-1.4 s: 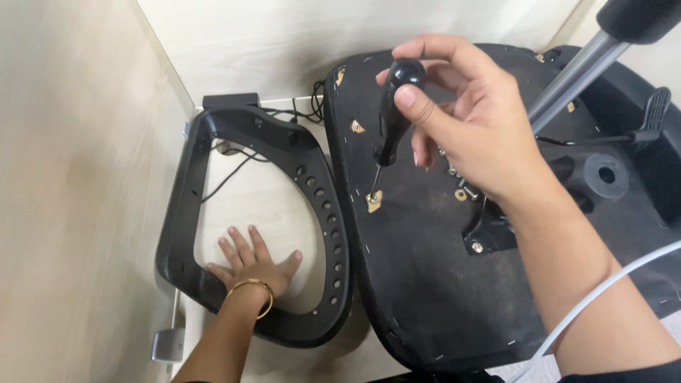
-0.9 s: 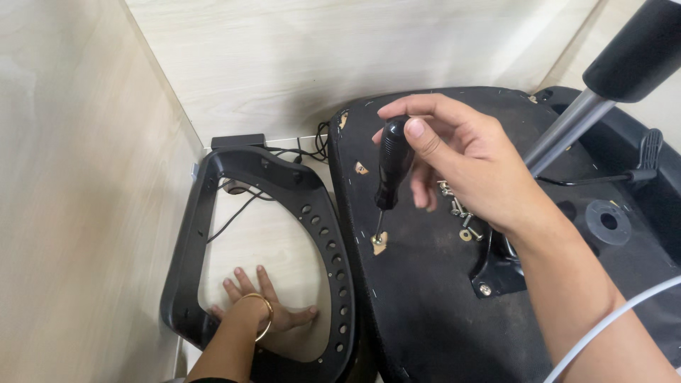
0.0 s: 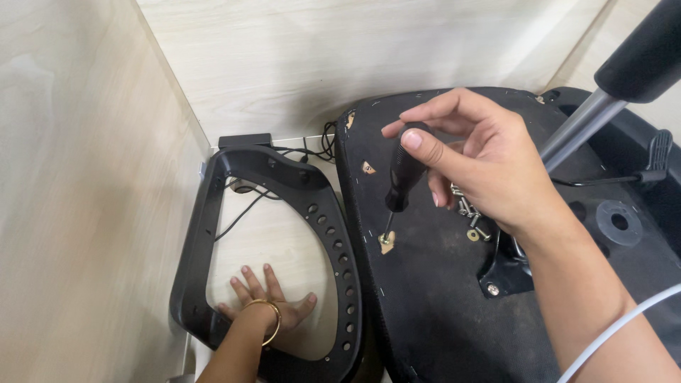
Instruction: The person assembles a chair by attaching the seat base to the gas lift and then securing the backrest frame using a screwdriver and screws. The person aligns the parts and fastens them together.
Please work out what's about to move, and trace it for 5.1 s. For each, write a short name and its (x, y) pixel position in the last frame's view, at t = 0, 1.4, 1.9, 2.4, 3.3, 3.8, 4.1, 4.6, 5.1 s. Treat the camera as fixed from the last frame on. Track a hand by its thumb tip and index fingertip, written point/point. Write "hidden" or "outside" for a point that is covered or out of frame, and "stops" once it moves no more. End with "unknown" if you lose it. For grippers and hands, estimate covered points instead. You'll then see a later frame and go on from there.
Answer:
black-handled screwdriver: (403, 178) (412, 169) (401, 175) (393, 177) (408, 184) (405, 183) (412, 192) (413, 188) (419, 178)
left hand: (315, 299)/(266, 268) (450, 273)/(379, 206) (437, 268)/(360, 212) (444, 270)/(365, 217) (439, 271)/(353, 218) (435, 270)/(353, 218) (433, 270)/(353, 217) stops
right hand: (408, 134)/(405, 126) (411, 148)/(415, 113) (410, 142)/(395, 109) (408, 127)/(379, 123) (412, 162)/(400, 128) (417, 149)/(399, 115) (402, 173)/(414, 145) (430, 161)/(413, 135) (437, 158)/(424, 119)

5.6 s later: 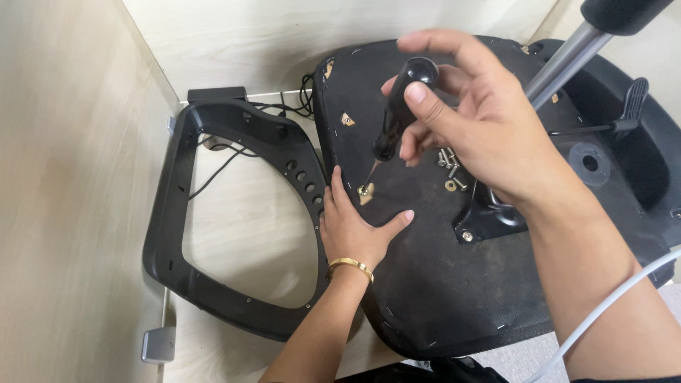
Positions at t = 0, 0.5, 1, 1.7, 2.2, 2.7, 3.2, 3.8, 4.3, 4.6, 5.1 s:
black-handled screwdriver: (396, 119) (392, 124) (394, 131) (409, 131) (409, 128) (404, 118) (392, 117) (397, 120) (404, 122) (408, 123) (401, 122)
small metal screw: (363, 191) (373, 191) (376, 194) (369, 191) (360, 188) (363, 185) (372, 186) (377, 189) stops
left hand: (411, 217)/(330, 168) (415, 216)/(334, 168) (414, 220)/(346, 162) (410, 220)/(345, 159) (407, 217)/(342, 161) (410, 216)/(344, 159) (411, 218)/(346, 160) (414, 220)/(350, 164) (413, 219)/(348, 162) (414, 223)/(350, 165) (409, 216)/(363, 167)
right hand: (408, 92)/(402, 46) (388, 93)/(388, 57) (387, 99)/(404, 76) (420, 95)/(439, 74) (431, 94)/(437, 66) (410, 103)/(420, 58) (405, 85)/(388, 56) (405, 86)/(393, 59) (423, 82)/(401, 58) (418, 79)/(421, 64) (418, 82)/(396, 58)

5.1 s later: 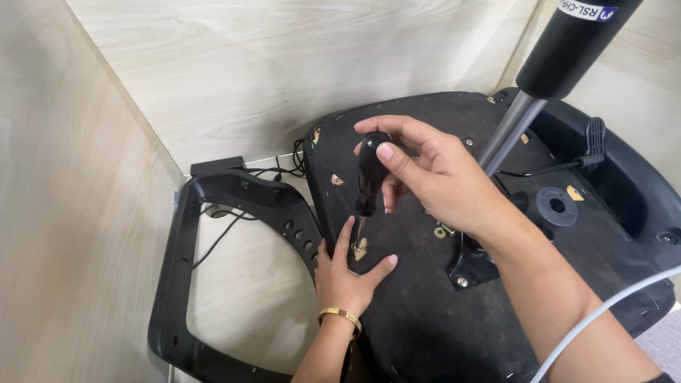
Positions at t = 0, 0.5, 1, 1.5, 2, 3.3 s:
black-handled screwdriver: (369, 183) (375, 187) (358, 187) (359, 184) (352, 189) (365, 186)
right hand: (378, 150)/(357, 130) (373, 160)/(386, 144) (368, 158)/(356, 132) (373, 157)/(354, 129) (351, 171)/(352, 144) (365, 153)/(348, 135)

